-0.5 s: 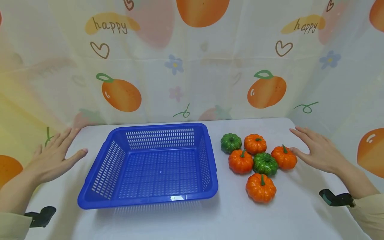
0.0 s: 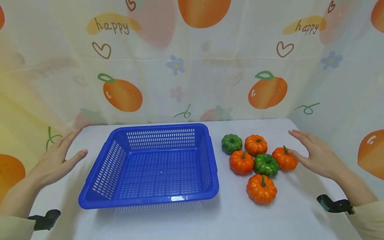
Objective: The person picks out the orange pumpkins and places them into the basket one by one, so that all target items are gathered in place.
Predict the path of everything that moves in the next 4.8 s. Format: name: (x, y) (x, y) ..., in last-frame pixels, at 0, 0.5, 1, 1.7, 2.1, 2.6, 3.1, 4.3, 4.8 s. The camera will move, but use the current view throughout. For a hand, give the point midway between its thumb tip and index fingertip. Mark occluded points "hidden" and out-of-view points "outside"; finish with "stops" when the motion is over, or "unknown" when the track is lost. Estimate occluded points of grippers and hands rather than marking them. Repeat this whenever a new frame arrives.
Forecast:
left hand: (80, 140) (81, 141) (83, 142) (86, 147) (88, 150) (92, 152) (95, 154) (99, 154) (99, 154)
right hand: (283, 143) (279, 147) (274, 152) (267, 162) (263, 168) (260, 173) (258, 177) (255, 182) (253, 186)

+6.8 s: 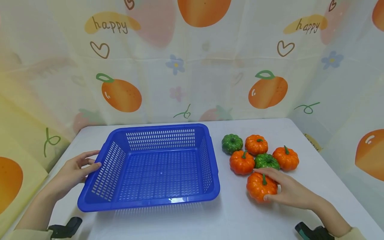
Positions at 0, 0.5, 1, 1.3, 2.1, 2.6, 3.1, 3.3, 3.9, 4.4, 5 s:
orange toy pumpkin: (262, 187) (259, 182) (254, 175) (252, 171) (244, 164) (238, 160) (230, 156) (227, 154) (215, 151) (205, 148) (193, 145)
right hand: (252, 183) (250, 179) (246, 171) (244, 169) (235, 162) (229, 158) (222, 154) (218, 152) (206, 149) (195, 146) (184, 143)

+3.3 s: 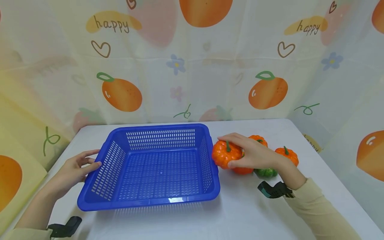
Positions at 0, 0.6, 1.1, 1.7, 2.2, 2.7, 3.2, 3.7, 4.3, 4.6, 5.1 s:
orange toy pumpkin: (227, 154) (216, 151) (205, 148) (194, 145) (183, 142) (174, 143) (166, 145) (159, 150) (155, 153) (154, 154) (151, 158)
right hand: (219, 152) (206, 149) (196, 146) (185, 143) (175, 140) (166, 141) (158, 143) (151, 147) (148, 149) (147, 151) (144, 155)

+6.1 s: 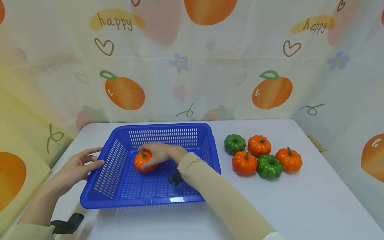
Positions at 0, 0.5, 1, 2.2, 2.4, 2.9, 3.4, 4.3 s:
right hand: (138, 158) (136, 157) (136, 155) (139, 150) (141, 149) (143, 147) (147, 137) (173, 126)

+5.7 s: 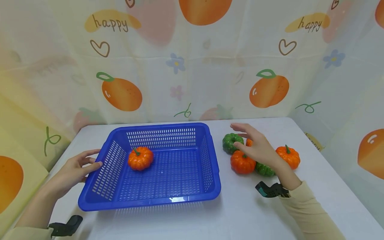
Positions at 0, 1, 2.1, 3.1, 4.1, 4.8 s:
orange toy pumpkin: (243, 163) (243, 163) (243, 162) (234, 166) stops
right hand: (229, 135) (240, 150) (240, 158) (230, 160) (226, 163) (226, 162)

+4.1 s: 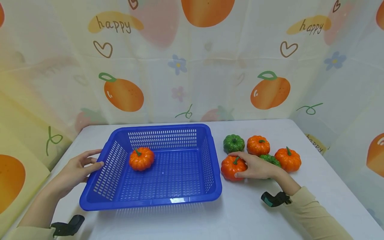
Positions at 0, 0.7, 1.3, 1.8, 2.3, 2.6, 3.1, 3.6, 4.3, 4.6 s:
orange toy pumpkin: (234, 169) (234, 168) (235, 163) (236, 158) (237, 152) (237, 149) (236, 144) (232, 139) (223, 132) (218, 130)
right hand: (227, 164) (227, 163) (228, 159) (229, 155) (230, 151) (230, 147) (230, 142) (226, 135) (217, 130) (212, 128)

